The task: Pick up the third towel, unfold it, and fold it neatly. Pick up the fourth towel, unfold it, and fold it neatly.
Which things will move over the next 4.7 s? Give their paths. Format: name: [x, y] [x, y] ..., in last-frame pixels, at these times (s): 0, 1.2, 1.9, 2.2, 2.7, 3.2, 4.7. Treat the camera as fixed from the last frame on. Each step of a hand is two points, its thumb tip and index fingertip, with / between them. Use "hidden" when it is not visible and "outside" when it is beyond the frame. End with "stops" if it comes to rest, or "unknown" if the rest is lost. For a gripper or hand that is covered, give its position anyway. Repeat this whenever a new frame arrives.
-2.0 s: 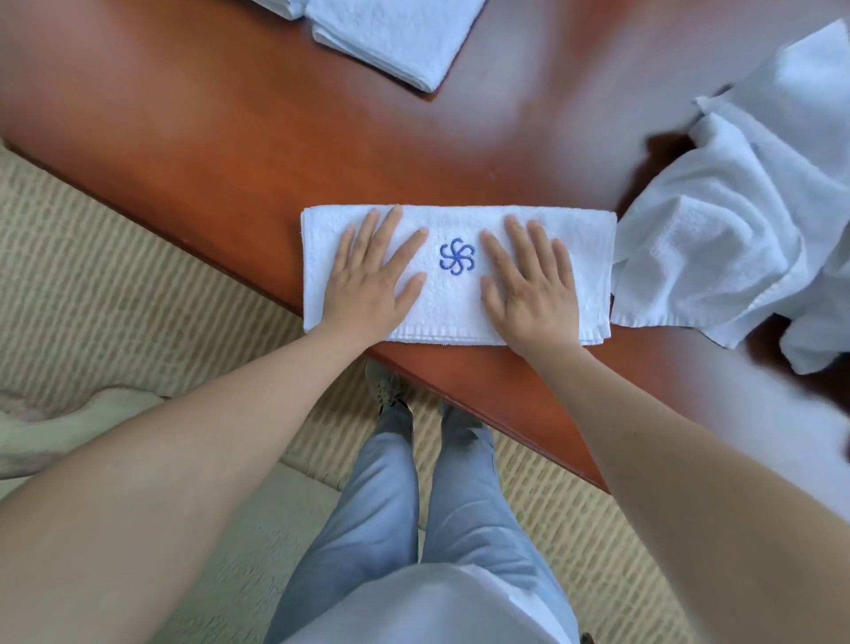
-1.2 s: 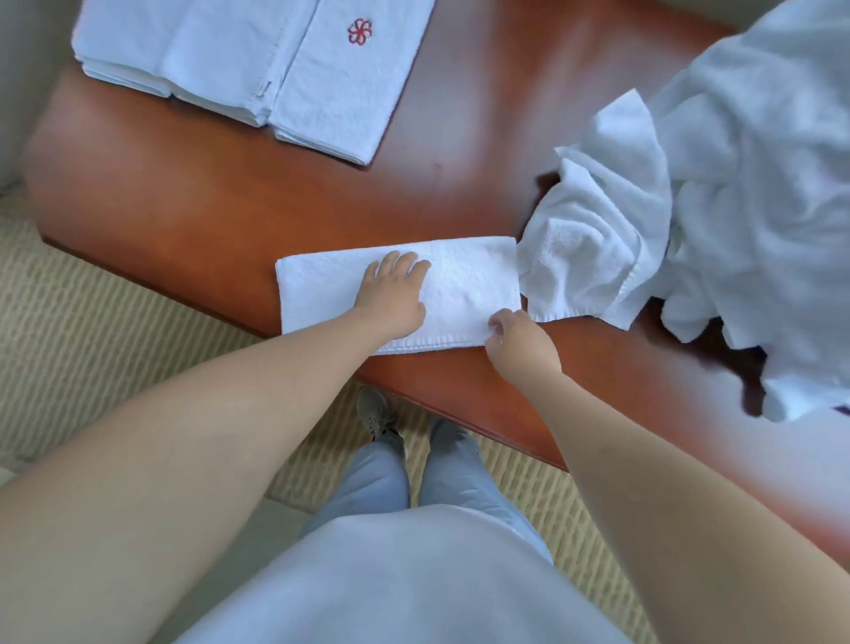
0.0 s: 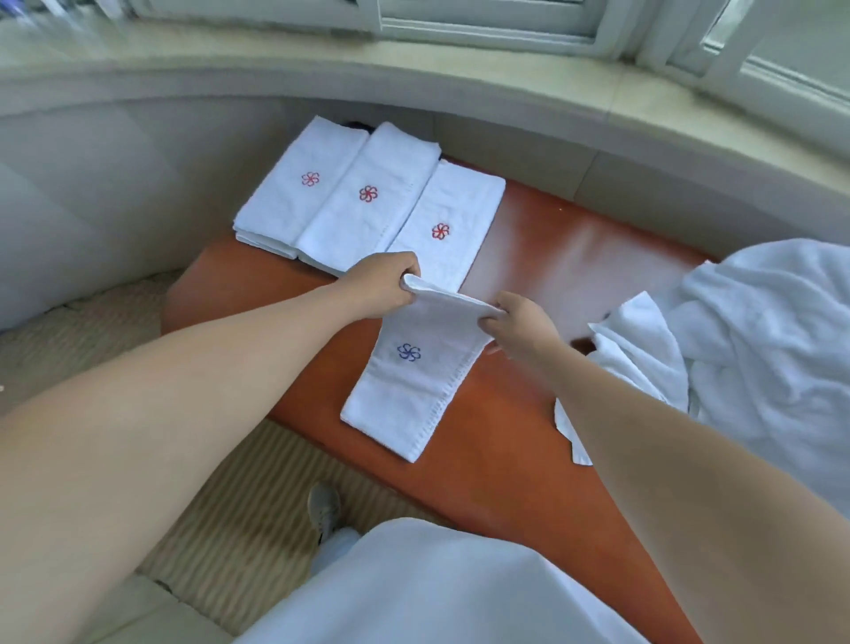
white towel with blue flower: [412, 365] [414, 227] [439, 236] [440, 242] [439, 237] stops
left hand: [411, 293]/[413, 284] [377, 122]/[383, 120] [421, 184]/[427, 164] [403, 236]/[413, 225] [390, 246]/[412, 237] [371, 271]/[384, 267] [505, 420]/[526, 391]
right hand: [492, 320]/[490, 324] [463, 161]/[459, 161] [465, 196]/[484, 173] [455, 253]/[475, 257] [446, 276]/[452, 283] [436, 292]/[452, 283] [540, 467]/[568, 440]

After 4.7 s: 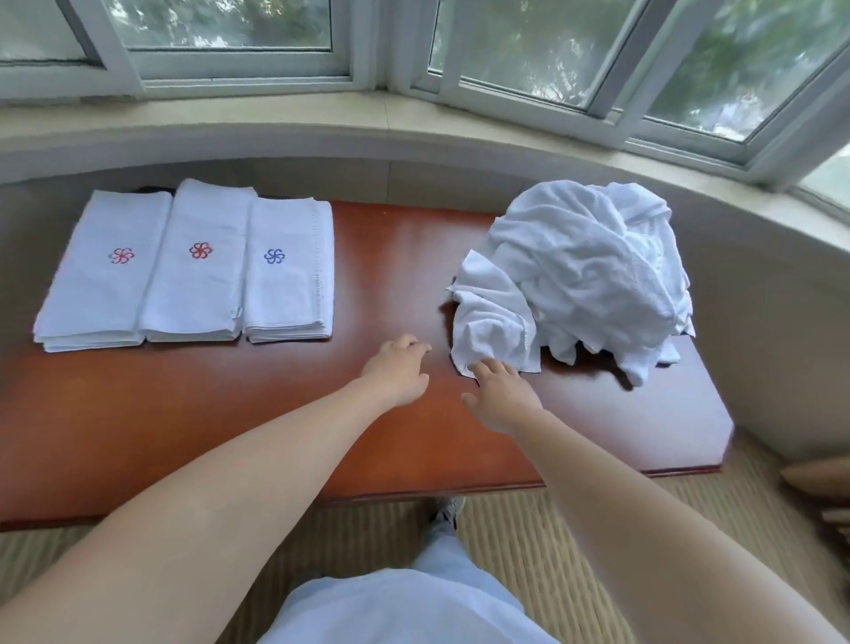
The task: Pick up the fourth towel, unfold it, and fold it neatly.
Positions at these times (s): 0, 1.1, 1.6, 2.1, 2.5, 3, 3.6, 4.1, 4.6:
white towel with red flower: [493, 319] [481, 309] [478, 333] [430, 401] [416, 403] [414, 410] [433, 380] [479, 343] [490, 363]
left hand: [424, 373]/[427, 346] [520, 310]/[514, 325] [447, 356]/[436, 357] [356, 420]/[334, 399] [420, 450]/[400, 453] [412, 453]/[408, 458] [363, 413]/[359, 411] [380, 329]/[385, 324] [392, 303]/[400, 298]
right hand: [464, 393]/[472, 366] [531, 332]/[515, 327] [507, 391]/[485, 372] [488, 406]/[469, 398] [447, 369]/[431, 369] [408, 358]/[393, 358] [471, 314]/[464, 311] [557, 292]/[564, 295] [600, 298]/[595, 295]

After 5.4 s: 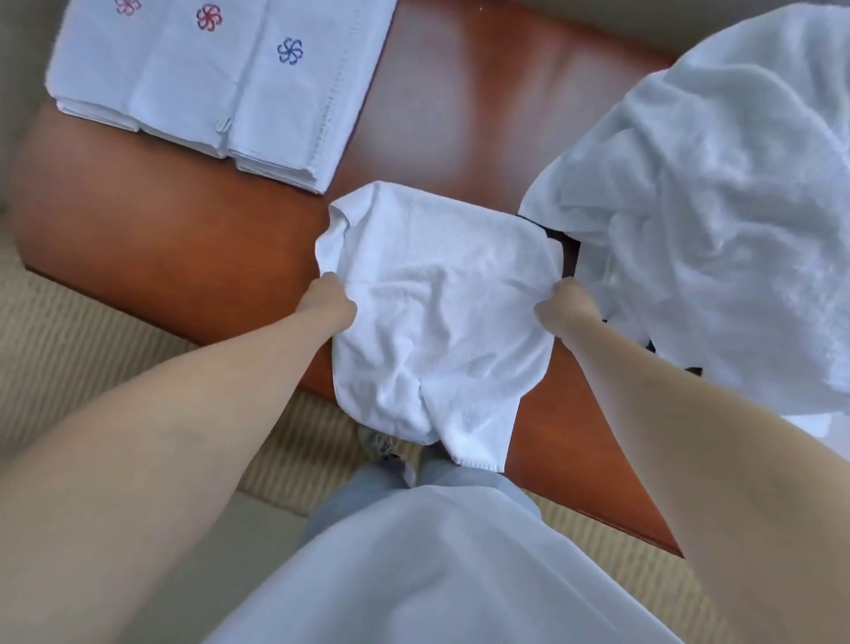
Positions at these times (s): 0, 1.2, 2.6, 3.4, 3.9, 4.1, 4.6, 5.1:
white towel with red flower: [442, 316] [403, 358] [332, 222] [362, 374] [412, 322] [420, 311] [422, 306] [431, 313]
left hand: [342, 304]/[334, 288] [245, 241]/[232, 233] outside [111, 201]/[133, 178] [293, 326]/[291, 302] [291, 352]/[277, 323] [282, 355]/[278, 358] [308, 380]/[304, 377]
right hand: [554, 308]/[565, 291] [585, 300]/[583, 290] [776, 168]/[757, 138] [690, 292]/[705, 275] [497, 370]/[503, 352] [504, 405]/[516, 385] [519, 413]/[519, 409] [541, 420]/[537, 417]

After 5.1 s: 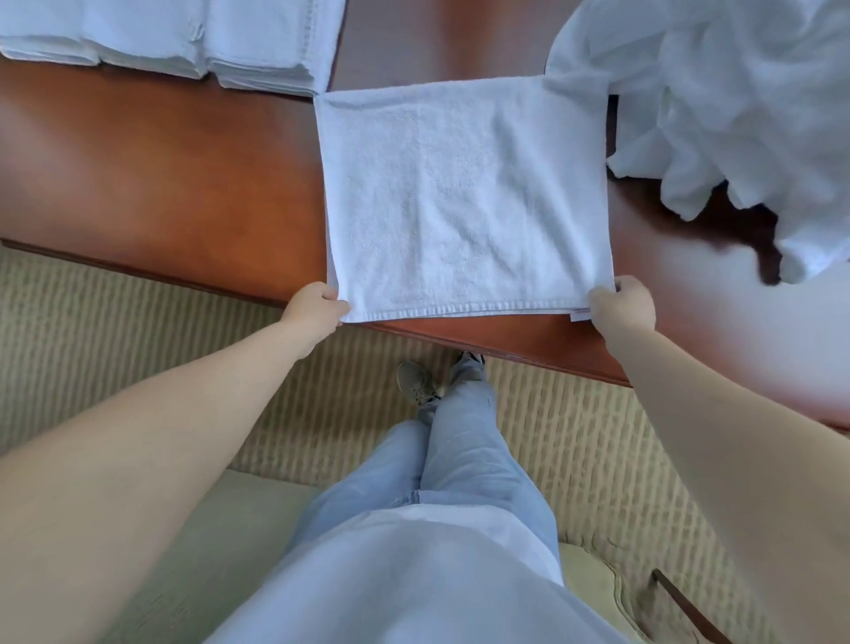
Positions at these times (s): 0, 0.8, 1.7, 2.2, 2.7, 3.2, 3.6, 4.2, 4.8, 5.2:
white towel with red flower: [467, 199] [465, 197] [442, 133] [416, 90] [437, 167] [445, 225] [444, 196] [439, 192] stops
left hand: [342, 305]/[337, 302] [326, 293]/[318, 294] [121, 98]/[131, 99] outside [246, 218]/[261, 222] [302, 274]/[301, 268] [289, 160]/[299, 169] [295, 143]/[306, 153] [414, 203]/[415, 170] [387, 192]/[379, 152]
right hand: [607, 295]/[600, 296] [613, 300]/[604, 298] [825, 58]/[837, 54] outside [641, 220]/[640, 219] [620, 254]/[618, 267] [618, 157]/[617, 175] [587, 135]/[581, 155] [461, 197]/[466, 168] [510, 197]/[518, 159]

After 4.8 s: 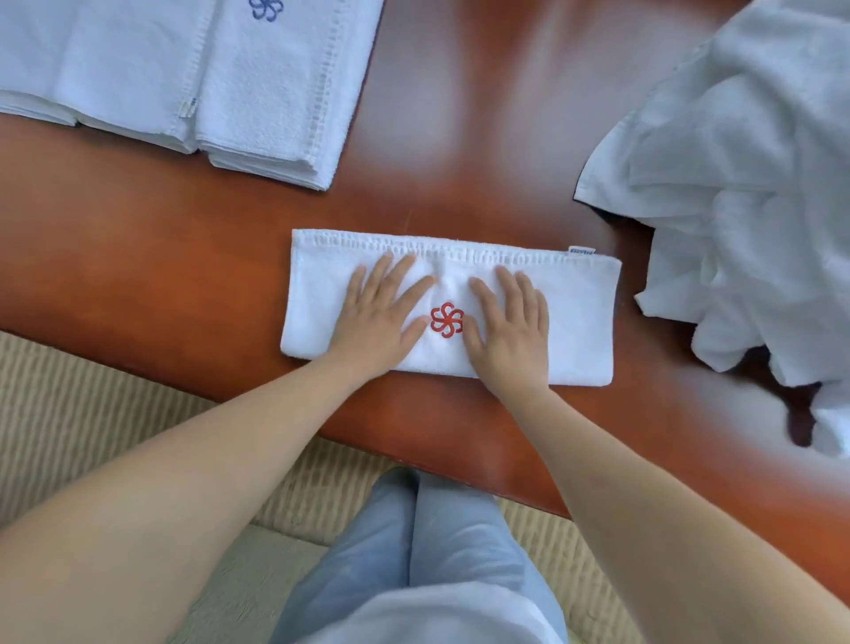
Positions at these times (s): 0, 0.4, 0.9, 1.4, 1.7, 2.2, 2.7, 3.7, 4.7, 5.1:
white towel with red flower: [449, 308] [452, 305] [452, 305] [488, 313] [500, 328] [454, 285] [283, 271] outside outside [284, 3]
left hand: [420, 319]/[424, 278] [390, 305]/[386, 257] [426, 317]/[421, 267] [578, 275]/[599, 234] [593, 263]/[599, 265] [502, 191]/[526, 183] [54, 147]/[57, 109] unknown
right hand: [473, 318]/[481, 285] [528, 323]/[540, 282] [569, 346]/[559, 325] [602, 369]/[617, 373] [600, 373]/[623, 318] [620, 274]/[617, 262] [360, 187]/[334, 161] unknown

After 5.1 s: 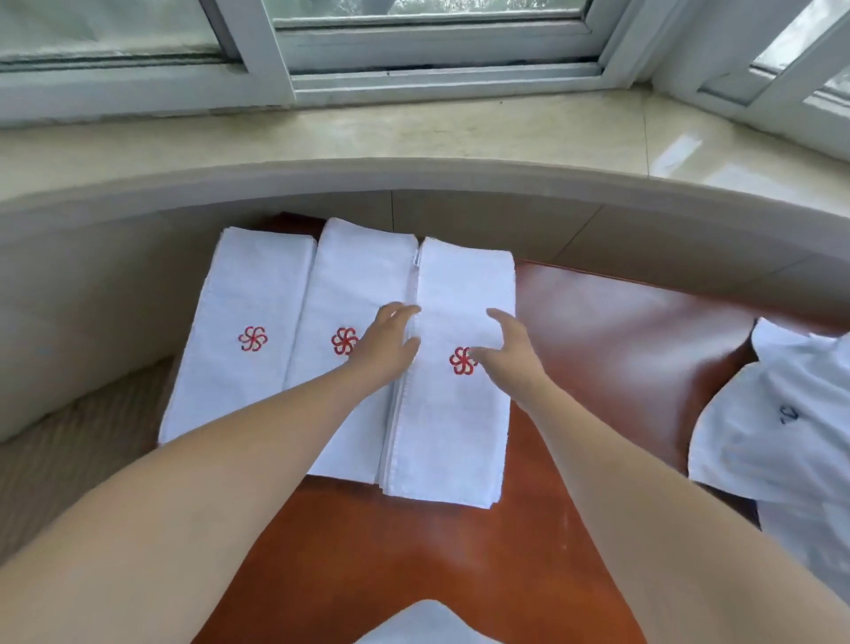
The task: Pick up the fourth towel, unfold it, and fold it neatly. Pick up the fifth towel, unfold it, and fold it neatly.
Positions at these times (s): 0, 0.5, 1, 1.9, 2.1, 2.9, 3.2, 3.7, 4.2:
left hand: [414, 337]/[415, 307] [409, 477]/[420, 433] [406, 585]/[404, 533] outside outside outside outside outside outside
right hand: [473, 351]/[488, 313] [474, 497]/[471, 441] [504, 593]/[504, 536] outside outside outside outside outside outside

